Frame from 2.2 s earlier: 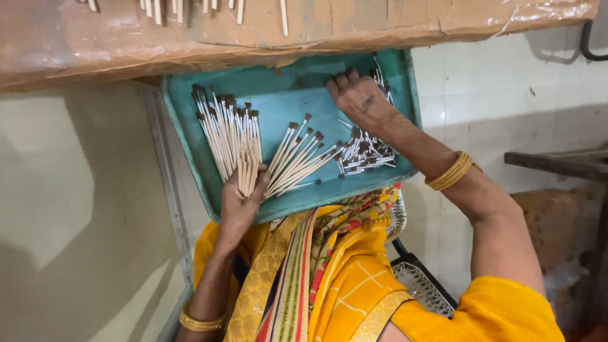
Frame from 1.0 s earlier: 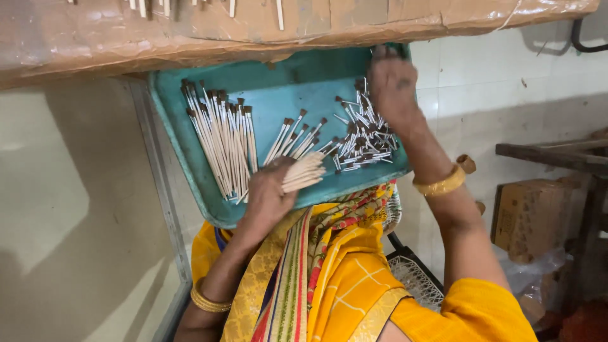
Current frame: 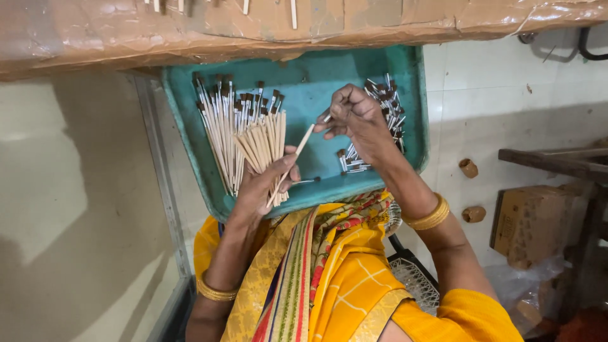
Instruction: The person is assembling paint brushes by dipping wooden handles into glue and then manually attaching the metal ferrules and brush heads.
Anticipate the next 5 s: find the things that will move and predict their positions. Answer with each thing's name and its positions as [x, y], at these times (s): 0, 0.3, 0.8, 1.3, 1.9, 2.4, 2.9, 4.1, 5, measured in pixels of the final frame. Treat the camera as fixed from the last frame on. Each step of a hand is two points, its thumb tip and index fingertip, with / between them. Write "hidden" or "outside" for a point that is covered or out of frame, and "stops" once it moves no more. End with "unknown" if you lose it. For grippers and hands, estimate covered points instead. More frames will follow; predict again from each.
bundle of wooden handles: [265, 152] [272, 155] [256, 165] [241, 165] [269, 161] [284, 160] [284, 156] [282, 158] [269, 163]
wooden-handled brush: [300, 148] [310, 145] [287, 147] [287, 147] hidden hidden hidden hidden hidden
metal brush head: hidden hidden hidden [341, 91] [320, 125] [351, 118] [453, 77] hidden hidden
wooden-handled brush: hidden hidden hidden hidden hidden hidden hidden [325, 153] [288, 146]
left hand: [291, 159]/[293, 149] [300, 164]/[301, 154] [273, 164]/[271, 162] [268, 164]/[267, 160] [293, 173]/[293, 161] [305, 172]/[302, 168] [307, 164]/[302, 161] [307, 168]/[312, 158] [269, 165]/[268, 152]
right hand: [336, 105]/[336, 107] [325, 120]/[328, 122] [358, 115]/[356, 101] [329, 98]/[334, 95] [330, 112]/[327, 115] [360, 107]/[356, 110] [469, 70]/[465, 56] [360, 110]/[355, 114] [443, 79]/[452, 80]

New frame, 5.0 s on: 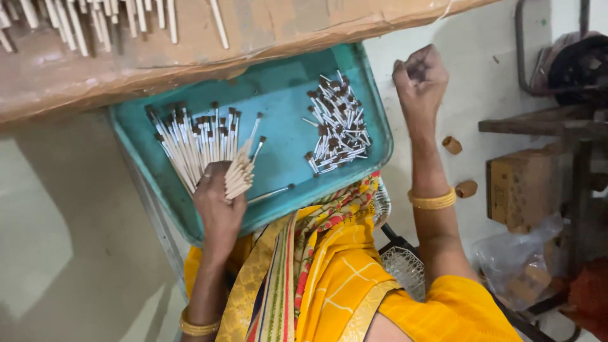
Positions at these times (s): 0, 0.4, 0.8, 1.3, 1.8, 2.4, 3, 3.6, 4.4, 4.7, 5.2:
bundle of wooden handles: [238, 176] [227, 176] [235, 176] [231, 173] [236, 174] [236, 177] [236, 172] [227, 164] [236, 162] [251, 175] [230, 170]
pile of brush heads: [337, 125] [337, 125] [337, 125] [337, 125] [337, 125] [337, 122] [303, 74] stops
wooden-handled brush: hidden hidden hidden hidden [275, 158] [258, 158] hidden hidden hidden hidden hidden
left hand: [239, 178]/[235, 165] [247, 174]/[248, 167] [249, 177]/[251, 170] [249, 176]/[252, 173] [259, 175]/[264, 168] [242, 176]/[239, 165] [247, 172]/[243, 167] [246, 166]/[241, 156] [264, 165]/[267, 156] [250, 181]/[246, 169] [250, 175]/[252, 168]
right hand: [394, 65]/[403, 66] [406, 68]/[398, 66] [341, 102]/[344, 98] [304, 104]/[309, 100] [298, 114]/[298, 119] [324, 176]/[321, 165] [319, 147]/[329, 128] [310, 98]/[311, 95] [294, 114]/[298, 112] [284, 125]/[290, 124] [281, 117]/[281, 114]

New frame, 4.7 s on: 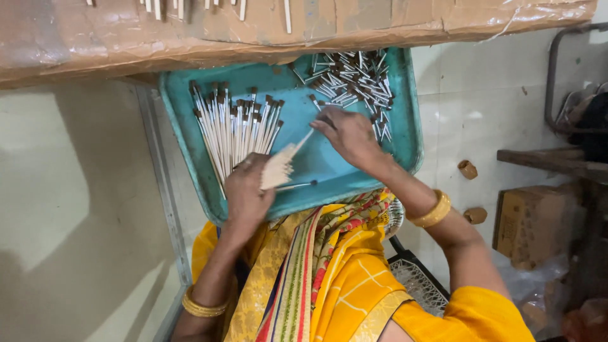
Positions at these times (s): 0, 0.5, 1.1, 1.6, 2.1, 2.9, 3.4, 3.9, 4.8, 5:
bundle of wooden handles: [277, 169] [259, 161] [286, 167] [247, 162] [257, 158] [252, 161] [247, 159] [266, 156] [249, 172] [247, 168]
wooden-handled brush: hidden hidden hidden hidden [301, 146] [288, 153] [288, 153] hidden hidden hidden
wooden-handled brush: hidden hidden hidden hidden hidden hidden hidden [305, 147] [292, 154] [292, 154]
left hand: [276, 175]/[274, 163] [279, 168]/[280, 162] [288, 169]/[288, 161] [264, 165]/[267, 154] [289, 167]/[282, 156] [262, 163]/[256, 156] [260, 164]/[252, 147] [291, 164]/[299, 154] [262, 179]/[264, 168] [267, 173]/[269, 161]
right hand: [317, 124]/[322, 124] [318, 117]/[317, 113] [310, 125]/[313, 129] [300, 88]/[298, 85] [321, 115]/[321, 116] [326, 103]/[321, 93] [330, 100]/[320, 89] [331, 114]/[332, 113] [331, 104]/[328, 94] [321, 104]/[324, 100]

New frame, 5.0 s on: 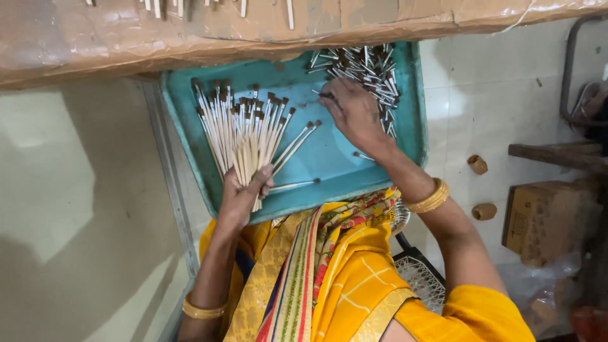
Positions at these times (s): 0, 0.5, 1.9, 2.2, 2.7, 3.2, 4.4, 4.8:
bundle of wooden handles: [249, 164] [266, 160] [263, 158] [283, 172] [245, 165] [261, 158] [263, 155] [289, 174]
left hand: [270, 169]/[272, 157] [283, 168]/[294, 158] [290, 166]/[294, 156] [280, 174]/[281, 161] [267, 166]/[263, 150] [290, 165]/[293, 156] [285, 164]/[291, 152] [285, 169]/[285, 152]
right hand: [324, 99]/[327, 95] [330, 111]/[330, 115] [321, 122]/[322, 122] [306, 124]/[307, 125] [308, 90]/[311, 82] [315, 126]/[315, 127] [321, 111]/[321, 113] [306, 116]/[308, 120]

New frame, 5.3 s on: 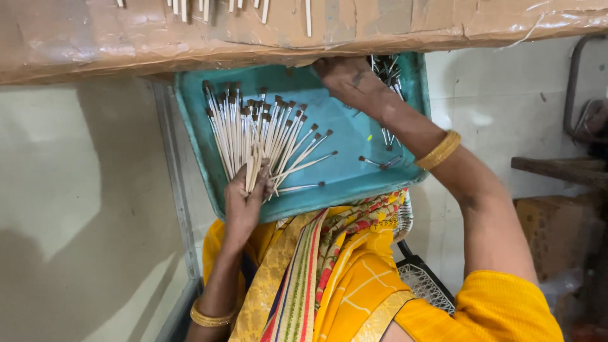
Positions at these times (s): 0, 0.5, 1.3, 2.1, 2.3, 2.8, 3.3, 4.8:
bundle of wooden handles: [254, 171] [268, 156] [256, 174] [265, 167] [293, 177] [274, 171] [253, 165] [274, 180]
left hand: [264, 175]/[268, 162] [297, 166]/[298, 153] [268, 178]/[270, 174] [296, 174]/[299, 162] [293, 182]/[298, 166] [270, 179]/[270, 162] [275, 167]/[275, 159] [275, 182]/[280, 168]
right hand: [328, 73]/[314, 55] [334, 113]/[332, 115] [315, 83]/[311, 69] [322, 127]/[326, 127] [317, 133]/[321, 134] [307, 161]/[294, 145] [336, 89]/[336, 72] [336, 115]/[338, 107]

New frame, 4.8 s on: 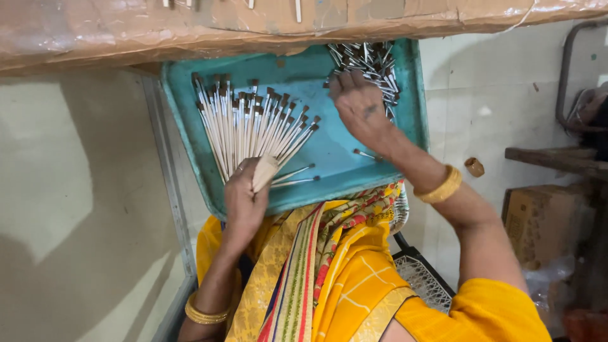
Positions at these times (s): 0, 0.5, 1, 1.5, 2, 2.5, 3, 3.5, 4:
bundle of wooden handles: [264, 173] [254, 156] [271, 157] [298, 169] [253, 158] [271, 154] [259, 163] [262, 149] [291, 170]
wooden-handled brush: hidden hidden hidden hidden hidden [313, 143] [297, 151] hidden hidden
left hand: [266, 175]/[270, 161] [277, 167]/[279, 151] [292, 167]/[299, 156] [292, 172]/[293, 158] [266, 164]/[271, 154] [298, 163]/[303, 151] [267, 169]/[268, 156] [285, 159]/[290, 145] [288, 171]/[291, 159]
right hand: [327, 104]/[328, 96] [333, 84]/[338, 80] [335, 114]/[336, 116] [320, 127]/[321, 131] [329, 93]/[323, 86] [332, 113]/[336, 115] [322, 94]/[318, 81] [323, 107]/[322, 109] [317, 130]/[317, 136]

